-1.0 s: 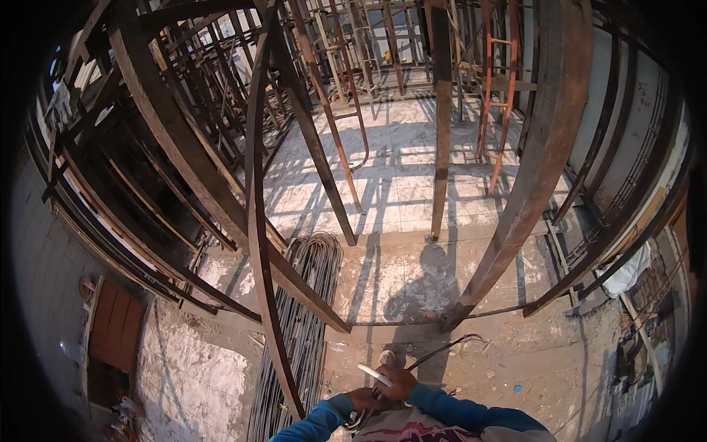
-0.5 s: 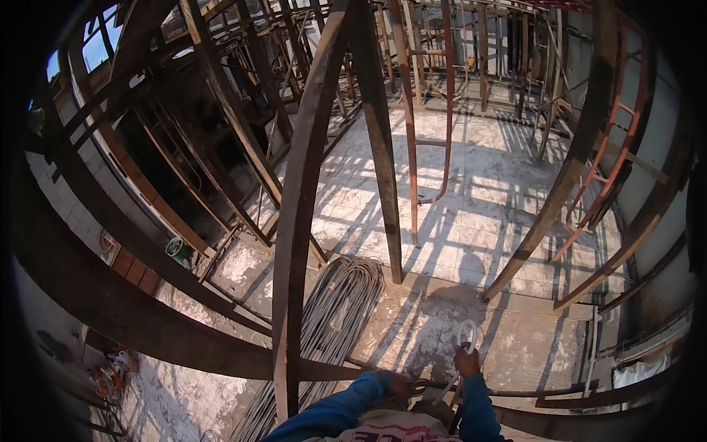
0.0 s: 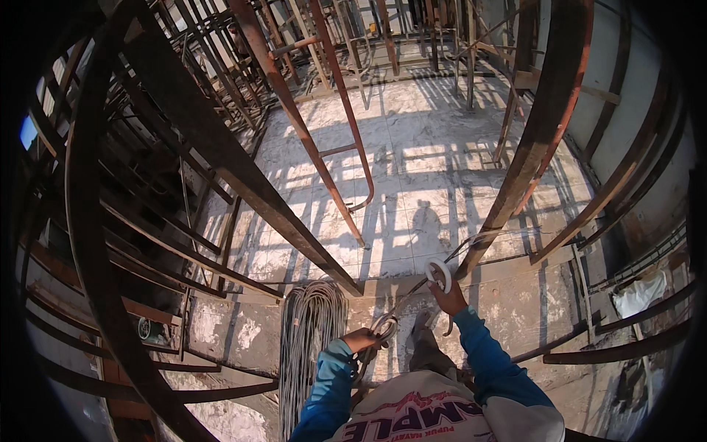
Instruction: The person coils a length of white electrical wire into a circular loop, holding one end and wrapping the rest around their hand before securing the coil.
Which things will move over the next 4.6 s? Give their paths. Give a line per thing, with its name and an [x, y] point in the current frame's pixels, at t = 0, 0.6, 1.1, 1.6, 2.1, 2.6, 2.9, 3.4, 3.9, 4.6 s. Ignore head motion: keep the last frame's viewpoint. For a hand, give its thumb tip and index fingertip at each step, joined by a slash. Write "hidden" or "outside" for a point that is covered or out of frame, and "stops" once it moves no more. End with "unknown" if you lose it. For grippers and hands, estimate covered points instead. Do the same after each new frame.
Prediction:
white electrical wire: [440, 282] [421, 162] [428, 111] [430, 58] [418, 69] [417, 55] [415, 50] [416, 33] [401, 19] [403, 30]
bundle of black and gray cables: [379, 333] [397, 168] [411, 105] [393, 67] [382, 49] [408, 43] [404, 47] [402, 39] [402, 39] [404, 27]
left hand: [378, 343]/[384, 344] [399, 161]/[404, 164] [414, 99]/[418, 100] [394, 64]/[392, 64] [380, 46]/[379, 47] [408, 44]/[408, 41] [407, 48]/[405, 46] [404, 40]/[402, 40] [404, 38]/[402, 39] [403, 28]/[403, 27]
right hand: [430, 281]/[431, 273] [414, 163]/[414, 168] [423, 111]/[420, 113] [425, 58]/[425, 61] [416, 68]/[415, 72] [415, 54]/[415, 56] [410, 49]/[412, 52] [415, 31]/[415, 36] [400, 20]/[402, 18] [401, 28]/[402, 32]

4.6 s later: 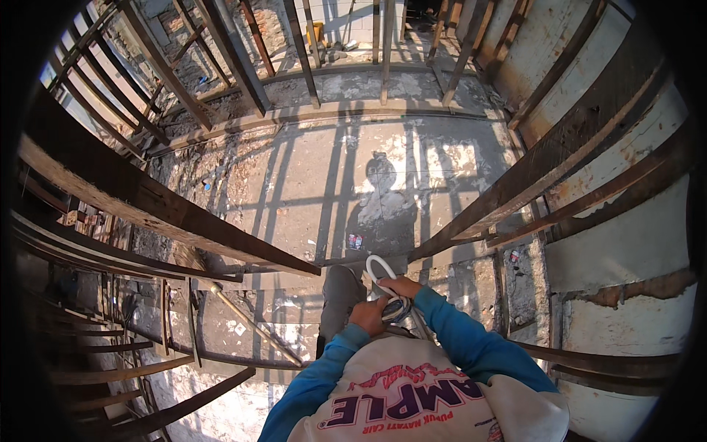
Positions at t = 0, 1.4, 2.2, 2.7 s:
white electrical wire: [386, 282] [534, 95] [503, 75] [491, 46]
bundle of black and gray cables: [392, 311] [472, 71] [494, 61] [486, 50]
left hand: [386, 321]/[386, 300] [476, 75]/[479, 76] [496, 62]/[499, 64] [487, 48]/[487, 51]
right hand: [379, 286]/[379, 284] [544, 95]/[542, 91] [500, 73]/[497, 76] [493, 46]/[491, 51]

